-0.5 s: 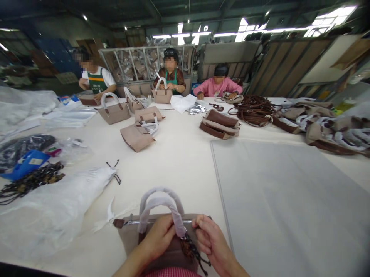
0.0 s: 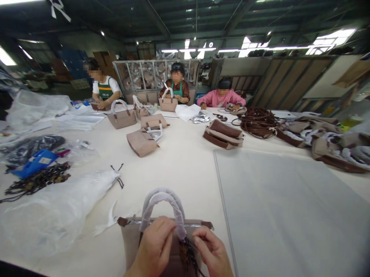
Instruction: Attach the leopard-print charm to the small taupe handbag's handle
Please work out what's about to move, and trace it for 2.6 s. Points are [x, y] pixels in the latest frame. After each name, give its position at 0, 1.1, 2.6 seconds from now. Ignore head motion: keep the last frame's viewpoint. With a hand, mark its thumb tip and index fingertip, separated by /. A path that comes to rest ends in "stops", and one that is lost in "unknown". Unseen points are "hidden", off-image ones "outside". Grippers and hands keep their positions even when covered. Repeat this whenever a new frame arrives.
leopard-print charm with dark cord: [187, 255] [188, 264] hidden
left hand: [173, 231]/[180, 232] [193, 251]/[194, 260] [187, 264]/[186, 276]
right hand: [194, 237]/[193, 244] [199, 232]/[193, 236] [191, 261]/outside

